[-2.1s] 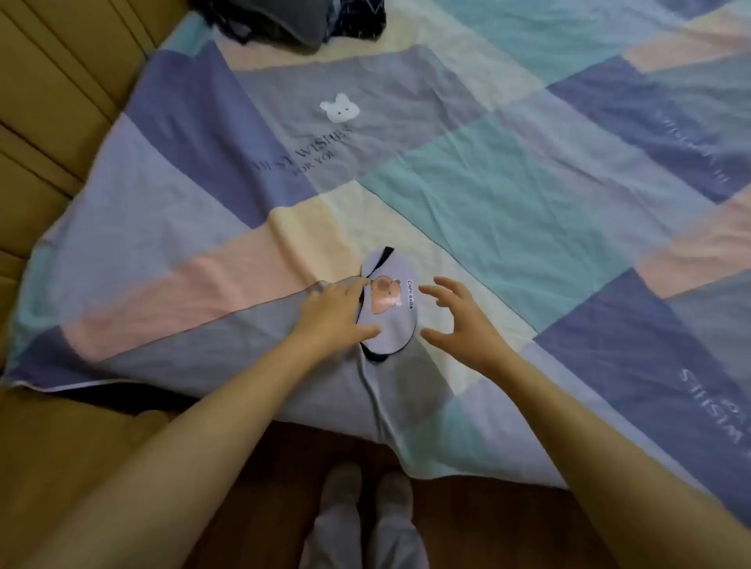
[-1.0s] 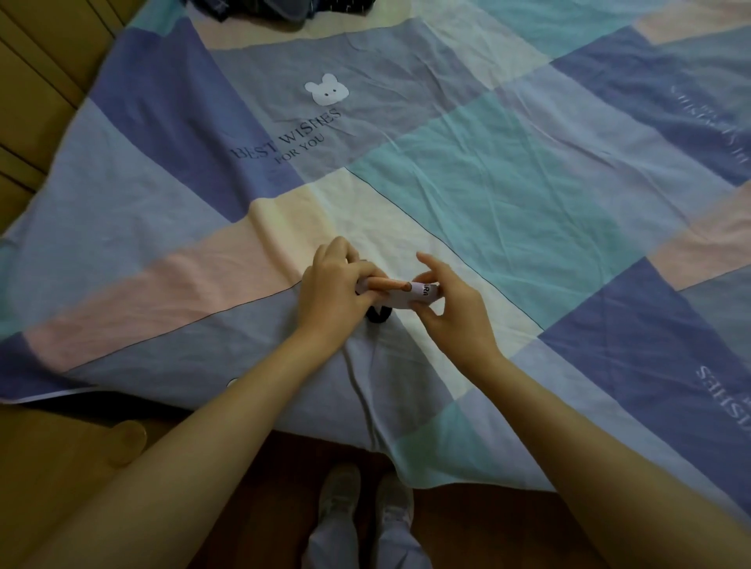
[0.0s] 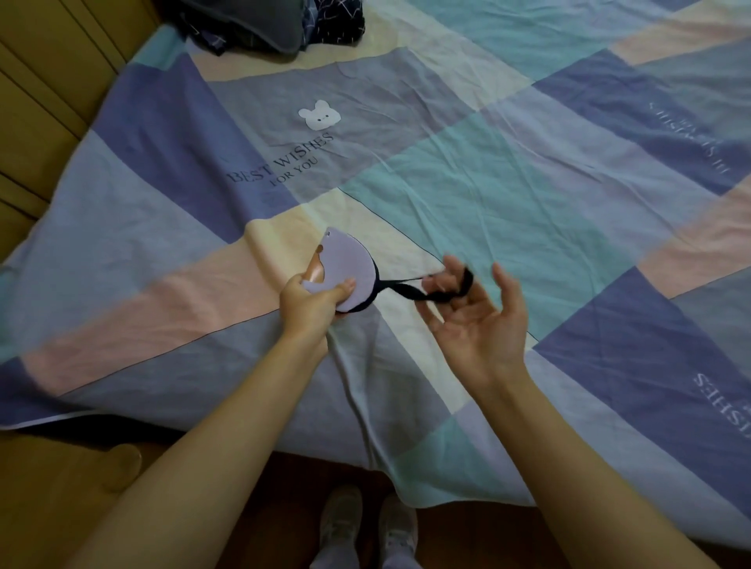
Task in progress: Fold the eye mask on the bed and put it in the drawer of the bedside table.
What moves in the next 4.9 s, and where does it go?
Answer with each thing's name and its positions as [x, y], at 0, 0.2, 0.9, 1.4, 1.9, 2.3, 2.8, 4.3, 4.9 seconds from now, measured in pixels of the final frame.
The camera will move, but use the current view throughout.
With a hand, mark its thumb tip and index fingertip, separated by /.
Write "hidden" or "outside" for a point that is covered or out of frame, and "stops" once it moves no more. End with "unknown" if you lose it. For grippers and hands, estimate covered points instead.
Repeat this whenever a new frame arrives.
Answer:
pale lavender capybara eye mask: [346, 270] [350, 268] [352, 284] [374, 276] [392, 307] [385, 324] [349, 321] [152, 568] outside
left hand: [353, 281]/[331, 271] [359, 279]/[333, 270] [357, 293]/[335, 287] [363, 276]/[362, 263] [386, 290]/[393, 285] [394, 309]/[385, 295] [346, 336]/[334, 286] outside outside
right hand: [480, 262]/[450, 265] [453, 269]/[432, 295] [489, 288]/[487, 261] [402, 310]/[437, 258] [385, 331]/[396, 286] [382, 318]/[391, 317] [355, 328]/[370, 266] outside outside

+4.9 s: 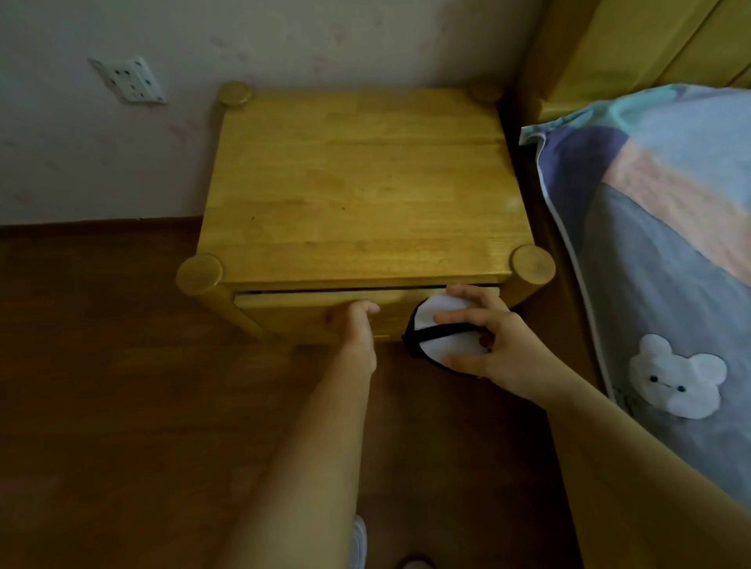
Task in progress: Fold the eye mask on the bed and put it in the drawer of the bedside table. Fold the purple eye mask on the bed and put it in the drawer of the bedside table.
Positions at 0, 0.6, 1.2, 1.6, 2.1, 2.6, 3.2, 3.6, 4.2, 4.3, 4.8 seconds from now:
pale lavender capybara eye mask: [448, 333] [439, 336] [414, 347] [414, 356] [430, 346] [424, 358] [424, 358] hidden hidden hidden hidden
wooden bedside table drawer: [364, 314] [343, 323] [356, 335] [356, 335] [356, 335] [356, 335] [356, 335] [356, 335] hidden hidden hidden
left hand: [376, 309]/[384, 307] [378, 328]/[369, 302] [383, 340]/[372, 316] [390, 347]/[392, 313] [415, 344]/[409, 311] [412, 353]/[402, 319] [502, 174]/[533, 31] unknown
right hand: [443, 358]/[431, 318] [423, 363]/[416, 322] [406, 359]/[396, 328] [420, 370]/[401, 346] [408, 372]/[407, 335] [417, 353]/[418, 315] [564, 244]/[553, 137] unknown

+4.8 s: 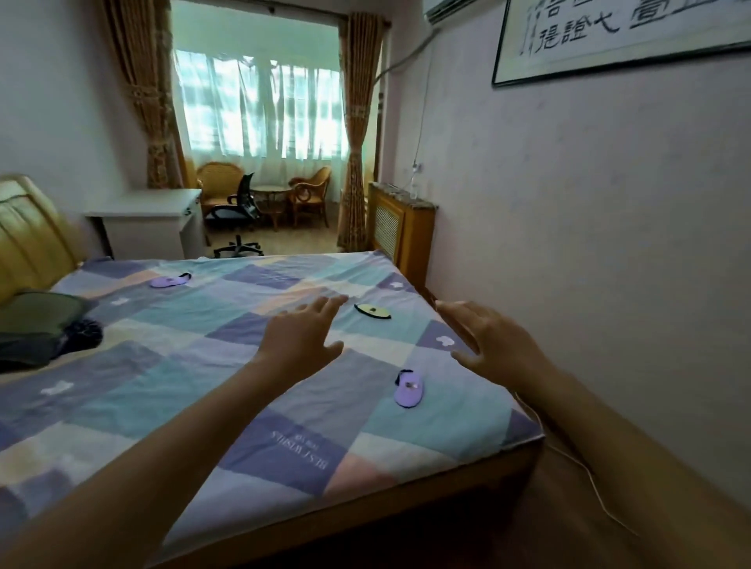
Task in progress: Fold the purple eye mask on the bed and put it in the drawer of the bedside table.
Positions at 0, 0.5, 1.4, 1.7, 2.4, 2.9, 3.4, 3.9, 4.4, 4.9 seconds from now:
purple eye mask: [408, 388] [408, 388] [408, 388] [408, 388] [411, 363] [401, 344] [391, 354] [384, 358] [391, 365] [406, 359]
left hand: [347, 336]/[348, 285] [440, 311]/[441, 282] [431, 347]/[419, 336] [418, 360]/[406, 355] [417, 350]/[405, 346] [406, 341]/[402, 342] [395, 352]/[388, 352] [384, 360]/[375, 363] [394, 363]/[385, 367] [413, 356]/[401, 355]
right hand: [450, 354]/[436, 302] [513, 322]/[501, 289] [460, 339]/[444, 329] [434, 356]/[420, 349] [418, 363]/[411, 359] [417, 349]/[413, 348] [415, 335]/[408, 337] [421, 335]/[423, 334] [413, 345]/[408, 338] [415, 357]/[404, 342]

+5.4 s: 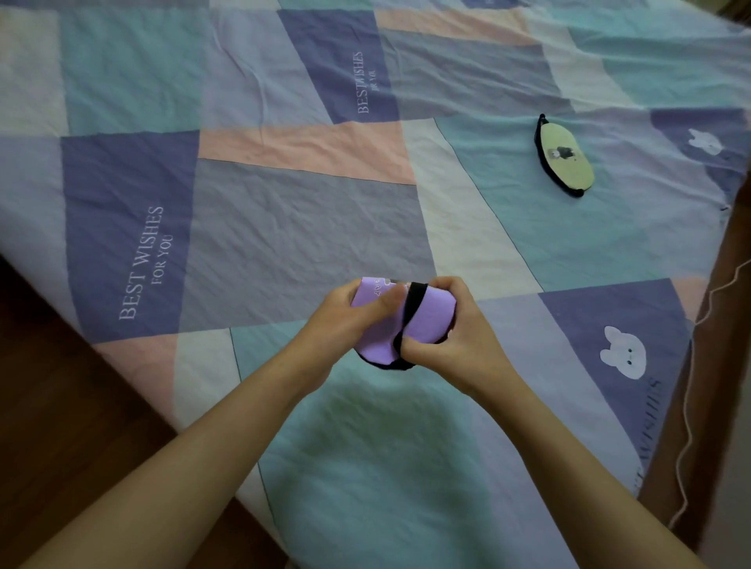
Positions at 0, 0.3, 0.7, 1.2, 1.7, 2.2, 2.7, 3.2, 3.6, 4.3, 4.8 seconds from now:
purple eye mask: [404, 323] [392, 315] [60, 139] hidden hidden hidden outside outside outside outside outside
left hand: [413, 300]/[406, 292] [398, 321]/[386, 280] [116, 119]/[75, 84] unknown
right hand: [402, 344]/[421, 298] [418, 313]/[400, 296] [96, 141]/outside unknown

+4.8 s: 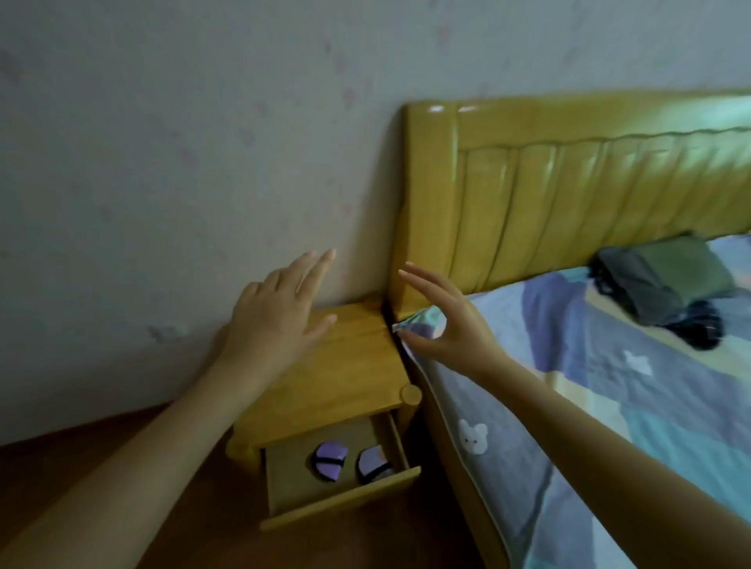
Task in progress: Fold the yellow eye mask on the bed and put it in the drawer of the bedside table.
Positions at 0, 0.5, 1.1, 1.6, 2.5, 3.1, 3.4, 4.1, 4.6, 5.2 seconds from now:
left hand: [333, 317]/[326, 248] [663, 469]/outside unknown
right hand: [403, 333]/[403, 270] outside unknown

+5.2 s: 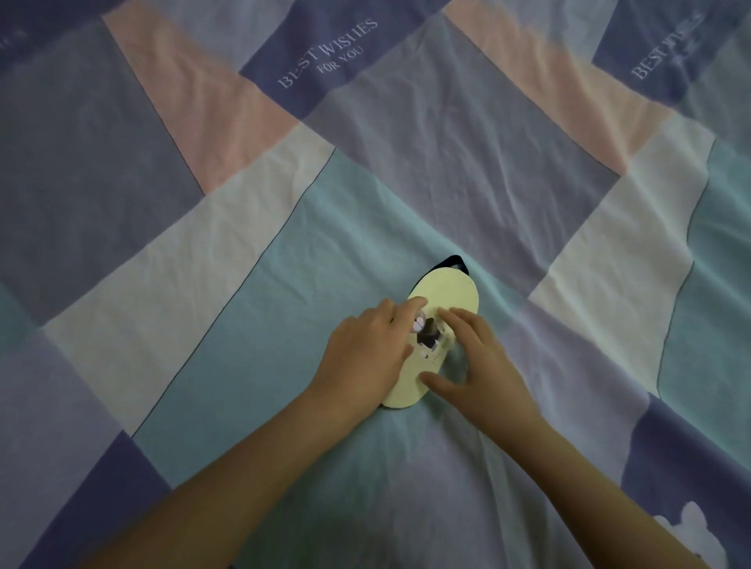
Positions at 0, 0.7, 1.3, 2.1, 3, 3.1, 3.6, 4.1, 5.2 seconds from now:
yellow eye mask: [429, 336] [433, 346] [402, 322] [267, 266] [304, 316] [316, 321] [329, 353] [352, 395] [293, 403]
left hand: [413, 343]/[422, 297] [388, 328]/[392, 334] [395, 333]/[389, 315] [274, 272]/[256, 258] [307, 323]/[288, 294] [317, 328]/[297, 297] [356, 369]/[347, 347] [367, 421]/[372, 398] [247, 371]/[261, 352]
right hand: [420, 377]/[436, 308] [461, 340]/[457, 337] [448, 310]/[445, 302] [381, 363]/[403, 390] [448, 329]/[431, 296] [425, 334]/[424, 296] [345, 389]/[360, 330] [349, 417]/[345, 389] [310, 430]/[273, 402]

